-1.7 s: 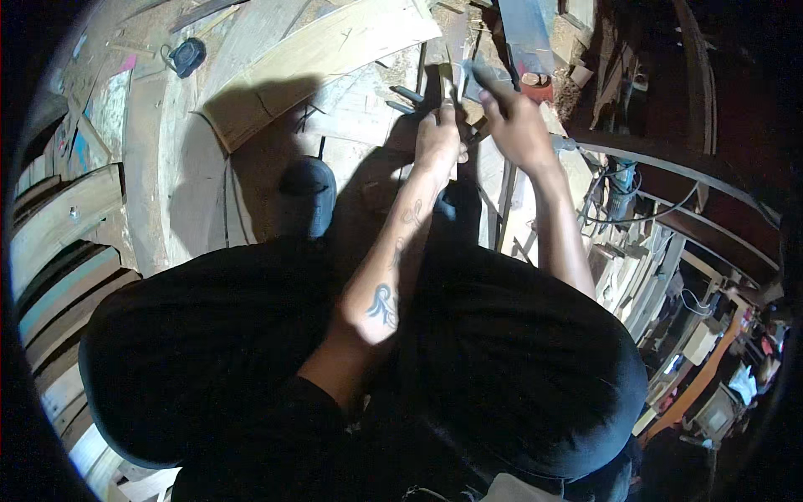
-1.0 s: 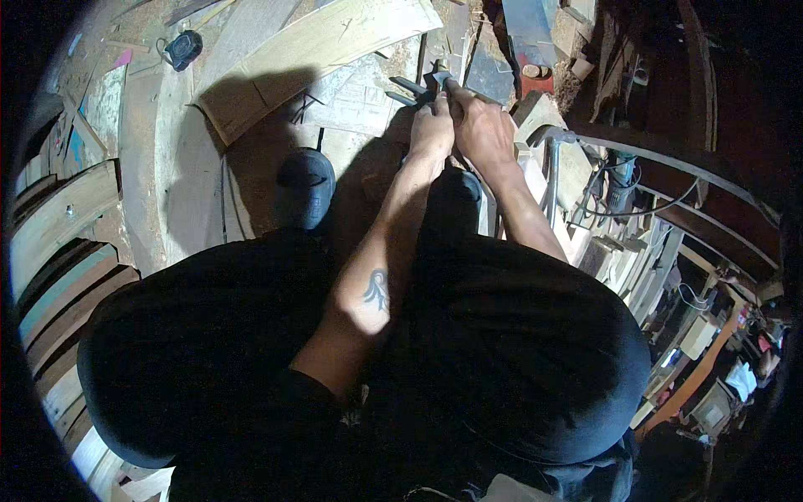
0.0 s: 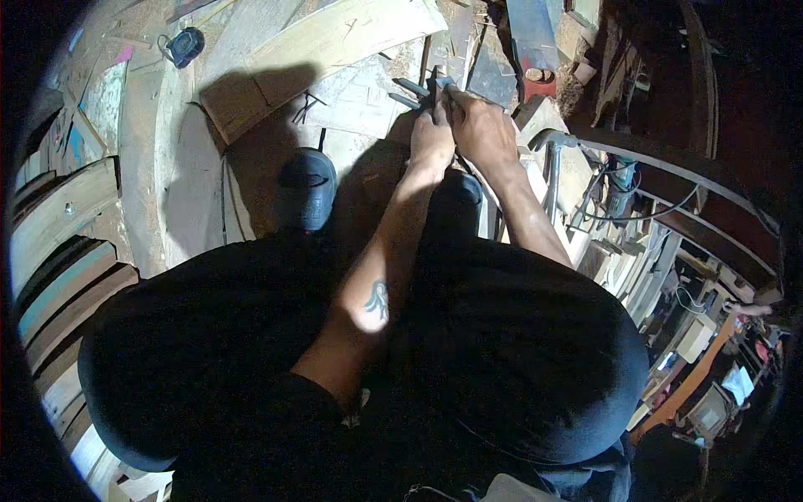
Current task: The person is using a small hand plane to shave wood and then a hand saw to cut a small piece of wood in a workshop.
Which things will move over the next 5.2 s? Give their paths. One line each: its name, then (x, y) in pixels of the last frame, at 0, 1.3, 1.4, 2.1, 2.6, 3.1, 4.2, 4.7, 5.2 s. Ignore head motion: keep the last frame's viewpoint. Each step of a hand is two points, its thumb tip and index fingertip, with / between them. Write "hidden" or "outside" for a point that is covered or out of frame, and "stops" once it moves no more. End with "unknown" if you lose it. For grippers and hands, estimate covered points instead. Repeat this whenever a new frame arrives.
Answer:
small wooden strip: (443, 103) (424, 95) (422, 96) (421, 99) (440, 95) (433, 97) (430, 99) (412, 92) (427, 94)
small carving knife: (453, 92) (435, 74) (433, 71) (427, 76) (461, 77) (446, 82) (444, 90) (425, 101) (442, 77)
left hand: (429, 100)/(431, 116) (426, 96)/(442, 117) (420, 98)/(438, 120) (423, 96)/(425, 112) (428, 99)/(436, 126) (427, 98)/(439, 123) (428, 97)/(442, 121) (400, 93)/(417, 116) (426, 95)/(449, 120)
right hand: (442, 102)/(444, 91) (449, 92)/(446, 79) (445, 86)/(442, 75) (436, 97)/(433, 85) (457, 86)/(453, 74) (453, 100)/(446, 85) (454, 102)/(450, 90) (424, 118)/(422, 97) (445, 88)/(442, 73)

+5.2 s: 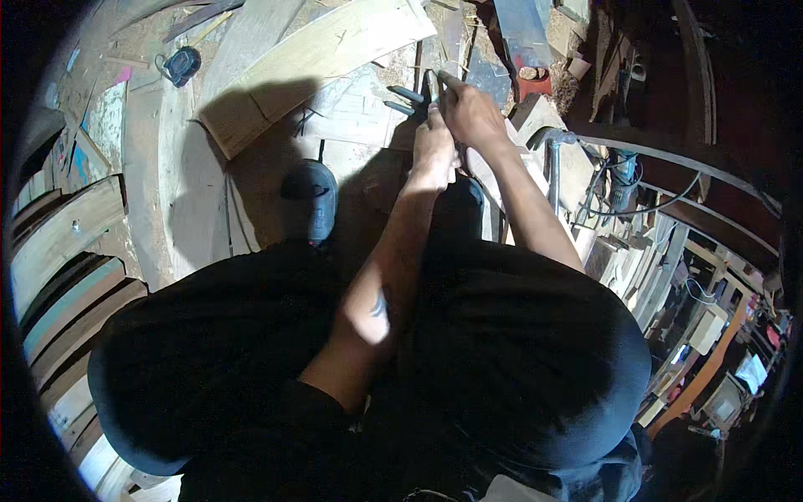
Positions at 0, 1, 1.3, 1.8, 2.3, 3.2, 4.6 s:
small carving knife: (448, 80) (439, 70) (454, 92) (438, 98) (450, 95) (450, 69) (461, 100)
left hand: (433, 99)/(457, 123) (428, 94)/(444, 117) (427, 94)/(444, 121) (424, 95)/(440, 110) (430, 96)/(445, 115) stops
right hand: (451, 92)/(447, 77) (443, 84)/(440, 70) (465, 105)/(457, 90) (450, 112)/(444, 94) (450, 107)/(448, 90) (458, 79)/(457, 70) (467, 112)/(466, 102)

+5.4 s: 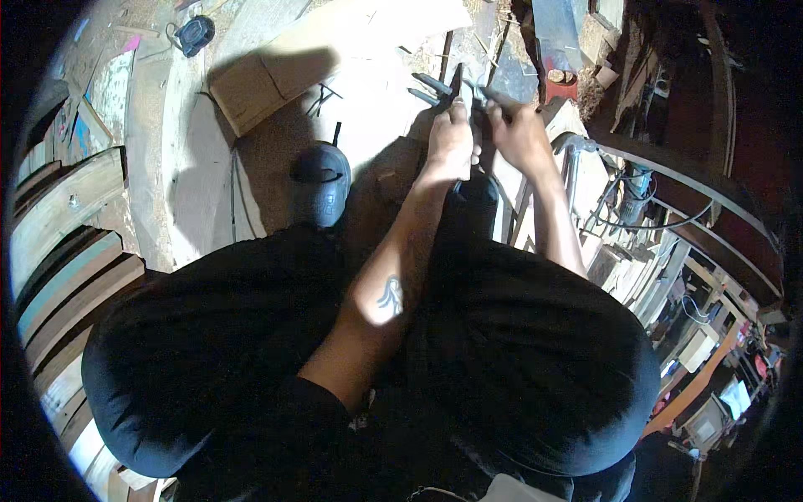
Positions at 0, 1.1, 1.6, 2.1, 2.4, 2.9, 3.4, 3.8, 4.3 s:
small carving knife: (488, 95) (479, 94) (468, 78) (481, 98) (482, 88) (487, 91) (483, 74) (481, 99) (490, 82)
right hand: (488, 101)/(486, 91) (489, 107)/(482, 93) (478, 97)/(476, 84) (491, 111)/(487, 99) (492, 108)/(487, 92) (488, 106)/(483, 89) (484, 84)/(489, 77) (484, 109)/(482, 95) (483, 89)/(481, 77)

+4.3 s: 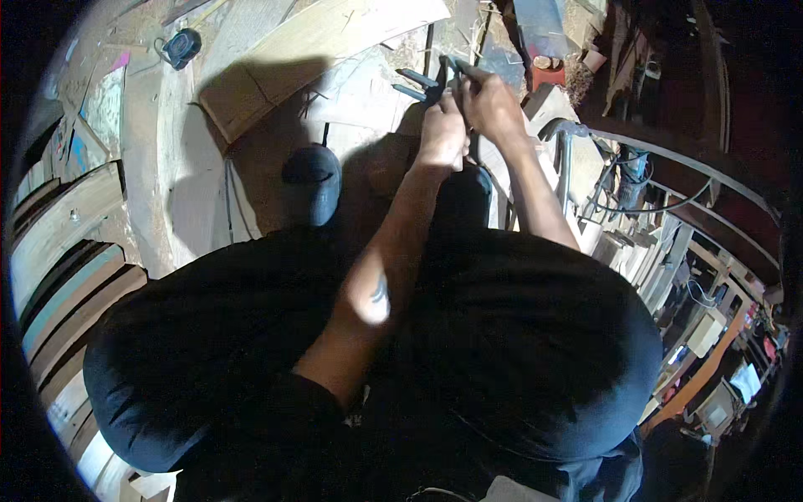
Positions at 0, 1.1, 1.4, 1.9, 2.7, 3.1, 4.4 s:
small wooden strip: (452, 88) (436, 86) (429, 84) (434, 80) (438, 82) (427, 82) (429, 84)
small carving knife: (464, 69) (453, 87) (447, 84) (451, 81) (469, 64) (445, 78) (448, 75)
left hand: (440, 85)/(458, 112) (436, 83)/(440, 105) (429, 80)/(429, 99) (430, 74)/(429, 94) (430, 79)/(447, 107) (419, 77)/(436, 103) (424, 79)/(443, 112)
right hand: (457, 76)/(455, 64) (458, 102)/(453, 86) (444, 95)/(447, 82) (448, 88)/(445, 76) (471, 70)/(473, 60) (448, 89)/(444, 78) (451, 84)/(457, 79)

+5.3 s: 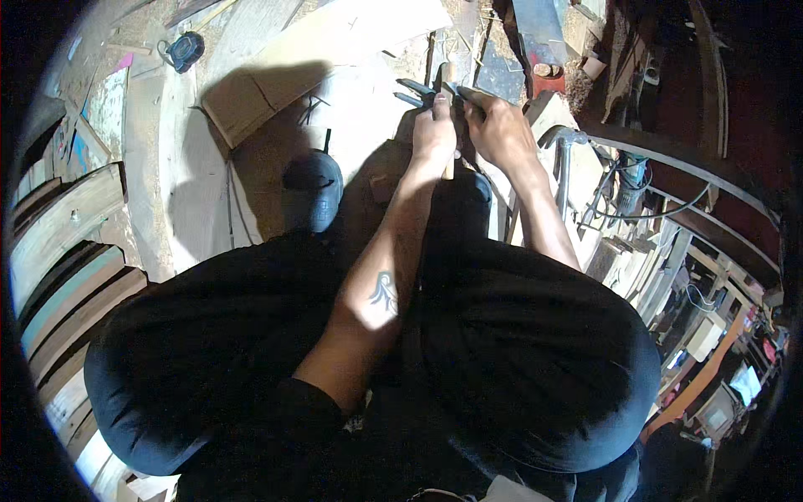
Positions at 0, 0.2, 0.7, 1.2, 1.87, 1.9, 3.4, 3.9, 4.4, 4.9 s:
small wooden strip: (448, 95) (448, 95) (449, 98) (449, 95) (453, 101) (456, 100) (446, 113) (447, 97) (442, 90) (436, 88)
small carving knife: (468, 94) (466, 90) (458, 66) (470, 99) (460, 66) (467, 66) (468, 110) (466, 114) (464, 113) (458, 111)
left hand: (439, 89)/(453, 123) (441, 88)/(457, 123) (438, 93)/(453, 124) (438, 91)/(454, 125) (436, 92)/(454, 125) (439, 92)/(456, 125) (436, 87)/(455, 116) (441, 94)/(458, 106) (437, 95)/(454, 101) (434, 92)/(448, 97)
right hand: (469, 105)/(470, 96) (470, 99)/(469, 92) (459, 74)/(462, 70) (471, 113)/(468, 100) (460, 83)/(463, 77) (465, 80)/(468, 75) (474, 122)/(469, 102) (470, 133)/(466, 112) (467, 127)/(462, 105) (461, 126)/(456, 106)

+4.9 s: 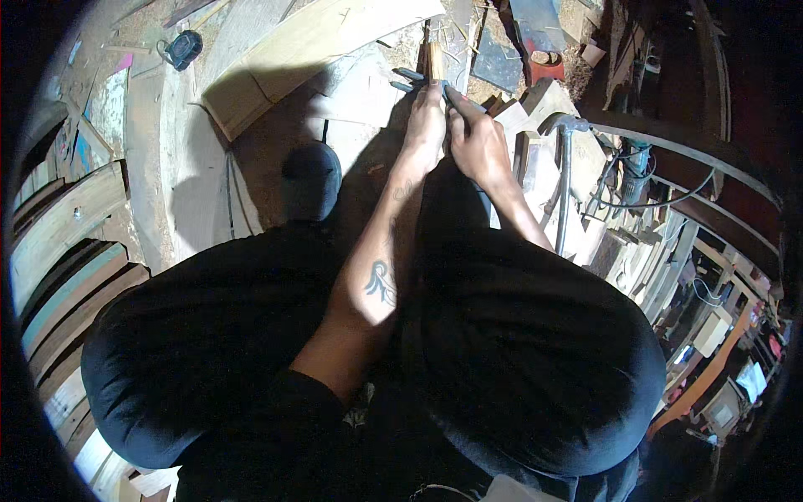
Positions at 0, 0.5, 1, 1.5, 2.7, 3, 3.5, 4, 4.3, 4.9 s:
small wooden strip: (437, 78) (441, 72) (432, 73) (444, 77) (448, 82) (451, 85) (447, 81) (448, 85) (451, 89) (459, 97)
small carving knife: (458, 99) (468, 95) (456, 92) (467, 85) (493, 76) (470, 82) (464, 69) (469, 82) (473, 81) (480, 62)
left hand: (434, 81)/(449, 87) (430, 76)/(438, 83) (434, 80)/(450, 87) (446, 81)/(455, 86) (444, 84)/(454, 93) (448, 88)/(454, 96) (447, 85)/(458, 97) (453, 89)/(449, 95) (462, 87)/(451, 97) (473, 119)/(475, 130)
right hand: (461, 114)/(456, 95) (459, 99)/(462, 101) (457, 105)/(464, 101) (461, 97)/(471, 89) (483, 82)/(481, 75) (470, 93)/(469, 83) (464, 81)/(463, 72) (476, 92)/(477, 88) (473, 89)/(474, 83) (492, 78)/(493, 71)

